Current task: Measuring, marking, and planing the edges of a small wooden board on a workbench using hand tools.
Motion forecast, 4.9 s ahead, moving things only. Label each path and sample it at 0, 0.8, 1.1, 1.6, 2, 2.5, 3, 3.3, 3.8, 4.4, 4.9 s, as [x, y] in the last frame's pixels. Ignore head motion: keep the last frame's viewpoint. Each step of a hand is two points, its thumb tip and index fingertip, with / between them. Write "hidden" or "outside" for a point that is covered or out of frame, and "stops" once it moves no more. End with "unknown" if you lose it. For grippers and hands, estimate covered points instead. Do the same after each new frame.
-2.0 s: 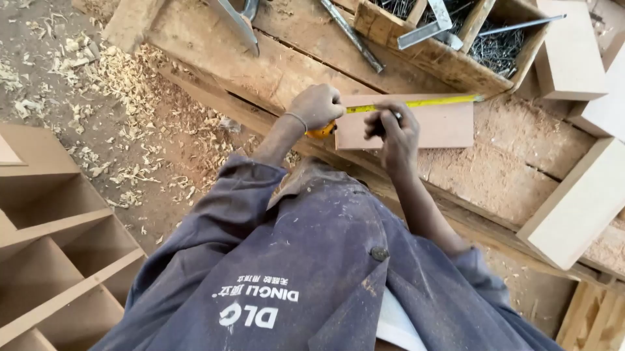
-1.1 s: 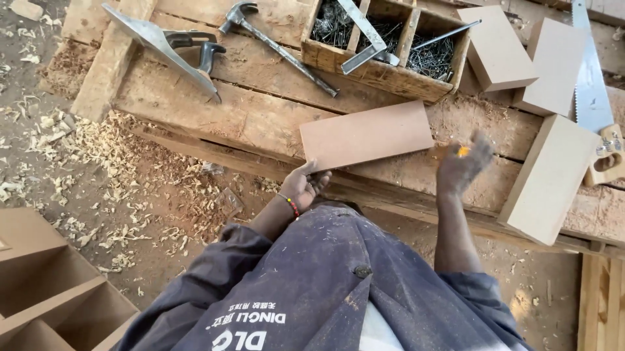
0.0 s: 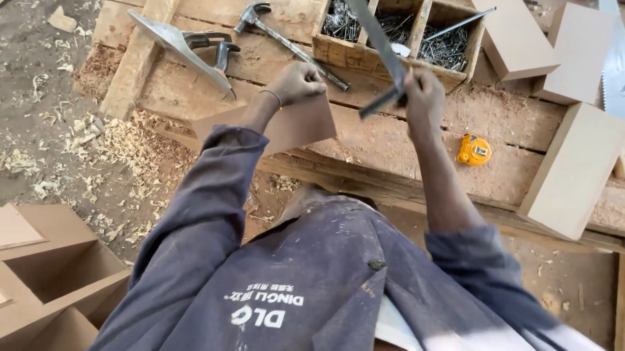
small rectangular wooden board: [278, 127] [258, 138] [258, 135] [259, 130] stops
metal try square: [383, 51] [314, 107] [308, 95] [304, 87] stops
left hand: [324, 88]/[318, 90] [307, 111]/[296, 106] [309, 125]/[309, 103] [315, 150]/[320, 114] [316, 152]/[324, 116] [322, 151]/[322, 114] [328, 129]/[312, 97] [327, 129]/[313, 98] [328, 129]/[313, 98] stops
right hand: [406, 79]/[402, 85] [335, 150]/[334, 147] [330, 131]/[335, 129] [333, 131]/[338, 128] [335, 134]/[341, 133] [335, 132]/[341, 131] [335, 133]/[340, 130] [335, 133]/[341, 131] [334, 133]/[342, 131] [359, 123]/[350, 123] [346, 137]/[341, 133]

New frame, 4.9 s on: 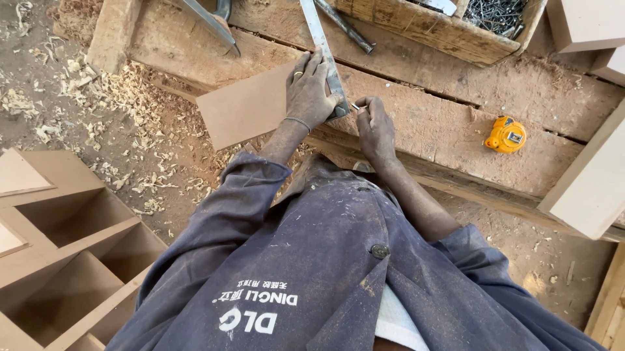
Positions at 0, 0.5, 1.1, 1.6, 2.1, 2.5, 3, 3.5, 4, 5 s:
small rectangular wooden board: [266, 101] [266, 101] [266, 100] [267, 100] [269, 98] [279, 94] [265, 95] [274, 99] [273, 97] [271, 93]
metal try square: [323, 51] [322, 49] [319, 40] [323, 44] [352, 66] [378, 50] [331, 24] [340, 40] [342, 40] [338, 29]
short pencil: [356, 107] [350, 101] hidden hidden [397, 107] [416, 116] [367, 94] [369, 103] [368, 101] [362, 68]
left hand: [341, 98]/[329, 66] [339, 97]/[328, 61] [336, 79]/[333, 64] [336, 89]/[331, 62] [332, 122]/[326, 62] [331, 106]/[336, 67] [342, 102]/[346, 60] [339, 107]/[349, 91] [340, 106]/[349, 91] [341, 103]/[350, 80]
right hand: [363, 112]/[358, 107] [359, 103]/[354, 100] [340, 71]/[341, 73] [361, 115]/[353, 120] [389, 100]/[385, 99] [403, 105]/[399, 105] [355, 85]/[353, 84] [358, 96]/[356, 94] [358, 96]/[355, 94] [370, 66]/[364, 60]

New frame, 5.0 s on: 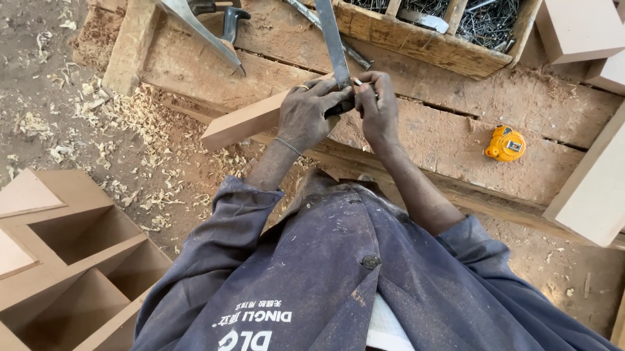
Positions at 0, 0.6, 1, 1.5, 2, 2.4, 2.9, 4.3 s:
small rectangular wooden board: [273, 110] [268, 108] [269, 110] [302, 123] [259, 107] [259, 117] stops
metal try square: [335, 49] [333, 45] [331, 46] [336, 53] [359, 49] [316, 48] [310, 34] [315, 37]
left hand: [340, 118]/[348, 96] [338, 115]/[346, 90] [340, 110]/[347, 83] [326, 113]/[295, 53] [318, 90]/[316, 58] [330, 81]/[298, 32] [327, 97]/[333, 76] [330, 93]/[334, 68]
right hand: [366, 82]/[360, 76] [354, 85]/[352, 77] [347, 93]/[342, 91] [371, 99]/[365, 99] [387, 100]/[383, 98] [344, 84]/[341, 88] [335, 80]/[337, 81] [337, 80]/[337, 83]

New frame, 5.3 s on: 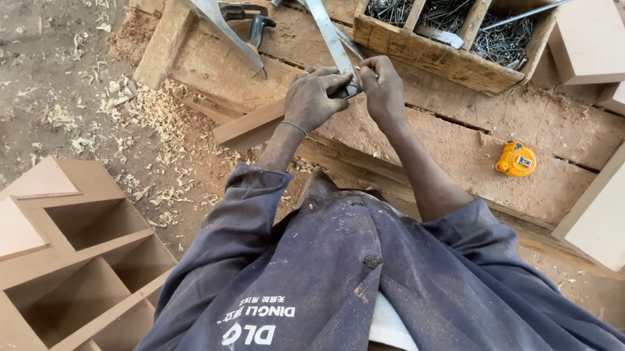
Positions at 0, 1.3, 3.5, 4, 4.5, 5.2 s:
small rectangular wooden board: [275, 113] [280, 112] [228, 143] [211, 139] [188, 93] [189, 86]
metal try square: [332, 41] [387, 90] [350, 80] stops
left hand: [348, 103]/[352, 76] [349, 94]/[331, 82] [191, 116]/[200, 117] [190, 111]/[192, 103] [224, 105]/[164, 86] [215, 89]/[158, 82]
right hand: [366, 67]/[361, 71] [426, 111]/[421, 121] unknown

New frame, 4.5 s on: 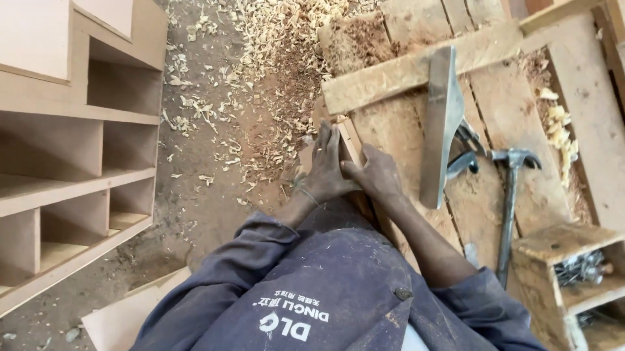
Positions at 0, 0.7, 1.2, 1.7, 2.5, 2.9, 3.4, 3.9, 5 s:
metal hand plane: [444, 127] [444, 127] [435, 111] [426, 137] [400, 193] [362, 90] [382, 152] [400, 194] [372, 98]
left hand: [364, 186]/[337, 126] [367, 159]/[334, 112] [369, 166]/[339, 115] [375, 169]/[334, 108] [370, 163]/[336, 106] [365, 163]/[332, 110] [372, 168]/[334, 108] stops
right hand: [340, 164]/[361, 162] [467, 185]/[469, 192] [449, 158]/[448, 156] [457, 155]/[441, 156] [409, 221]/[423, 185] [365, 87]/[368, 90] [385, 140]/[403, 130] [400, 233]/[412, 212] [379, 106]/[382, 96]

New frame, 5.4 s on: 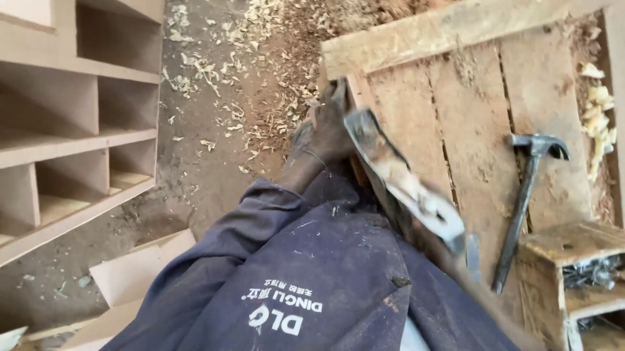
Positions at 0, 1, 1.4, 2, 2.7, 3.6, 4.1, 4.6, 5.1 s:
small rectangular wooden board: [355, 101] [358, 107] [349, 118] [352, 84] hidden [357, 105] [349, 122] [348, 91] hidden
metal hand plane: [400, 185] [382, 84] [370, 123] [387, 158] [386, 147] [363, 35] [385, 145] [406, 173] [397, 138]
left hand: [373, 126]/[341, 81] [370, 134]/[335, 68] [373, 135]/[338, 78] [368, 141]/[334, 81] [377, 125]/[339, 70] [375, 137]/[344, 72] [390, 139]/[345, 67] [384, 133]/[341, 64] [382, 135]/[352, 78]
right hand: [403, 212]/[423, 179] [383, 94]/[382, 82] [380, 134]/[390, 120] [404, 196]/[414, 162] [401, 167]/[417, 157] [365, 2]/[376, 19] [397, 176]/[408, 160] [406, 198]/[424, 174] [412, 172]/[420, 137]

